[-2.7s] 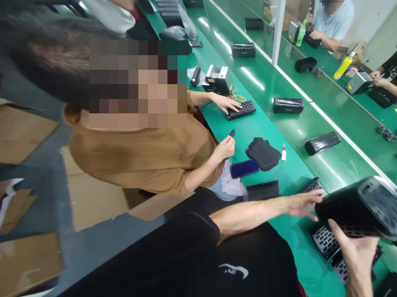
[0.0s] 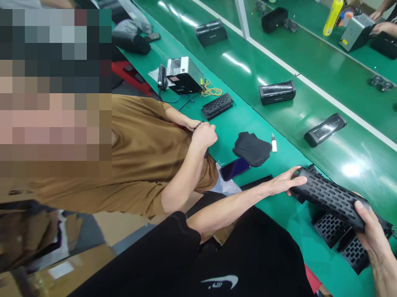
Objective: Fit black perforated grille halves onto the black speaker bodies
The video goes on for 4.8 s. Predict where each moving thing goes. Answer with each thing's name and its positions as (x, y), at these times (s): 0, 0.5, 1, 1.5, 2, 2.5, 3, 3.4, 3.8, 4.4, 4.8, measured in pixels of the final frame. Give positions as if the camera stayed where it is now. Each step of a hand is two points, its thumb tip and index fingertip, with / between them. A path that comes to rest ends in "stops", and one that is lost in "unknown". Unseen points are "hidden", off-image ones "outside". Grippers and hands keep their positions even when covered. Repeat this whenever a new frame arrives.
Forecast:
black perforated grille half: (257, 182) (257, 182) (263, 193) (285, 199) (289, 211) (287, 212) (289, 210) (291, 210) (289, 208) (287, 206) (285, 207)
left hand: (307, 178)/(303, 167) (258, 177)/(260, 179) (266, 182)/(266, 184) (288, 182)/(282, 185) (294, 177)/(294, 180) (289, 179)/(293, 181) (292, 185)/(289, 170) (289, 205)/(288, 181) (283, 201)/(285, 180) (285, 189)/(283, 176) (284, 186)/(282, 186)

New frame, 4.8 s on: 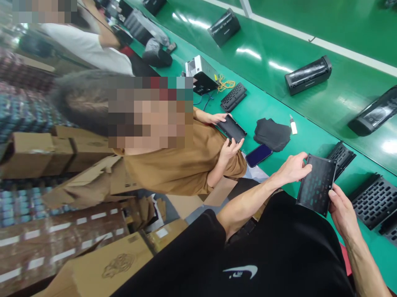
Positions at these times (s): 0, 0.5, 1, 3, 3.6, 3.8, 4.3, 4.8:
black perforated grille half: (316, 185) (321, 185) (316, 176) (296, 165) (302, 162) (305, 160) (317, 158) (317, 150)
black speaker body: hidden hidden hidden hidden (317, 163) (319, 160) (342, 157) (345, 147)
left hand: (311, 167)/(309, 167) (316, 158)/(315, 166) (303, 157)/(327, 168) (281, 147)/(311, 153) (290, 145)/(327, 152) (291, 146)/(336, 151) (313, 140)/(351, 148) (312, 133)/(357, 139)
right hand: (328, 189)/(325, 180) (332, 189)/(326, 181) (327, 178)/(322, 173) unknown

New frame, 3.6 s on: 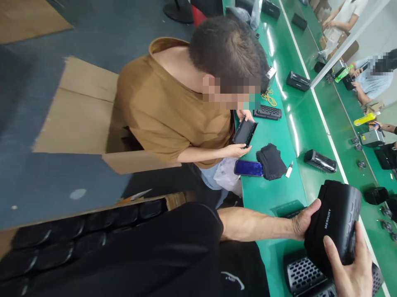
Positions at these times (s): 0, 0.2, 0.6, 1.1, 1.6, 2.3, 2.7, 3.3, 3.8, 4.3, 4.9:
black perforated grille half: (316, 216) (317, 216) (328, 220) (333, 216) hidden hidden hidden hidden hidden hidden (272, 289)
black speaker body: (335, 225) (335, 224) (348, 232) (352, 226) (380, 256) (376, 275) (360, 267) (332, 266) (330, 286) (308, 292) (282, 279)
left hand: (317, 198)/(339, 222) (319, 200)/(341, 224) (337, 207)/(353, 229) (343, 205)/(360, 226) (367, 216)/(370, 203) (360, 247)/(376, 219) (330, 226)/(334, 227) (325, 271)/(339, 229) (317, 267)/(326, 225) (294, 264)/(302, 228) (286, 243)/(281, 226)
right hand: (325, 236)/(358, 222) (324, 233)/(356, 224) (340, 241)/(371, 233) (338, 247)/(375, 237) (356, 272)/outside outside (349, 292)/(385, 281) (325, 294)/(351, 267) outside outside/(323, 296) outside/(294, 286)

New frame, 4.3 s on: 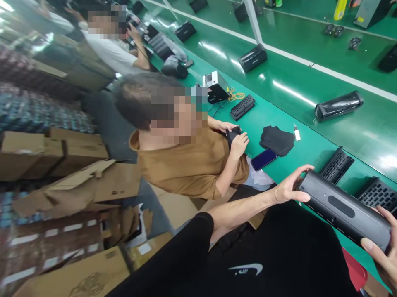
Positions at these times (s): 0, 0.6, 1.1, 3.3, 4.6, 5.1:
black perforated grille half: hidden (321, 223) (324, 215) (316, 218) hidden hidden
black speaker body: (344, 212) (327, 212) (324, 212) (322, 207) hidden hidden
black perforated grille half: (336, 165) (336, 165) (336, 165) (336, 165) (337, 165) (315, 190)
left hand: (309, 201)/(315, 168) (309, 187)/(307, 176) (309, 189)/(304, 182) (300, 196)/(301, 173) (323, 162)/(318, 166) (312, 170)/(306, 170)
right hand: (359, 233)/(375, 207) (349, 222)/(350, 211) (347, 212)/(343, 211) (344, 220)/(348, 211) unknown

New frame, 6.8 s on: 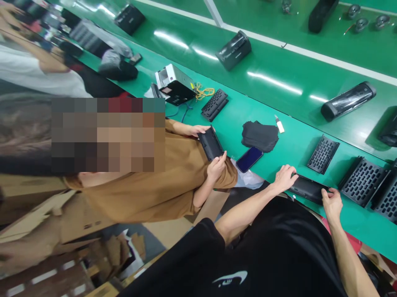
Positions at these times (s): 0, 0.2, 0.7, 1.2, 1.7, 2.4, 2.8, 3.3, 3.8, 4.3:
black perforated grille half: (308, 190) (303, 190) (317, 197) (325, 202) (330, 197) (328, 195) stops
black mesh cloth sheet: (308, 188) (303, 189) (317, 197) (325, 202) (331, 198) (328, 195) stops
left hand: (297, 176)/(295, 175) (294, 174)/(290, 173) (301, 183)/(295, 173) (303, 191)/(300, 175) (306, 191)/(304, 173) (308, 187)/(306, 173) (306, 189)/(305, 173) stops
right hand: (322, 186)/(327, 190) (320, 190)/(324, 195) (343, 197)/(347, 197) (353, 202)/(355, 202) (357, 201)/(358, 198) (354, 200)/(357, 196) (351, 198)/(354, 196) (350, 197)/(354, 196) (350, 197)/(355, 196) (350, 193)/(355, 192)

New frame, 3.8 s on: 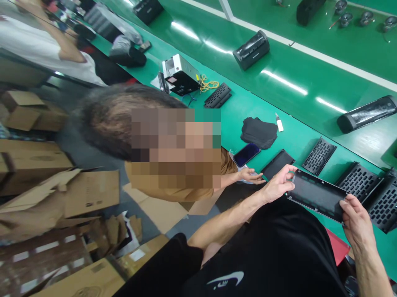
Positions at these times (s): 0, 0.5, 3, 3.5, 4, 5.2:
black perforated grille half: (316, 196) (317, 194) (294, 161) (312, 160) (315, 161) (352, 160)
black mesh cloth sheet: (316, 196) (317, 194) (294, 161) (312, 160) hidden hidden
black speaker body: hidden hidden outside outside (350, 159) (394, 164)
left hand: (296, 189)/(298, 174) (296, 188)/(298, 174) (284, 141)/(310, 152) (296, 139)/(329, 153) (307, 149)/(338, 132) unknown
right hand: (338, 199)/(344, 200) (339, 196)/(345, 196) outside unknown

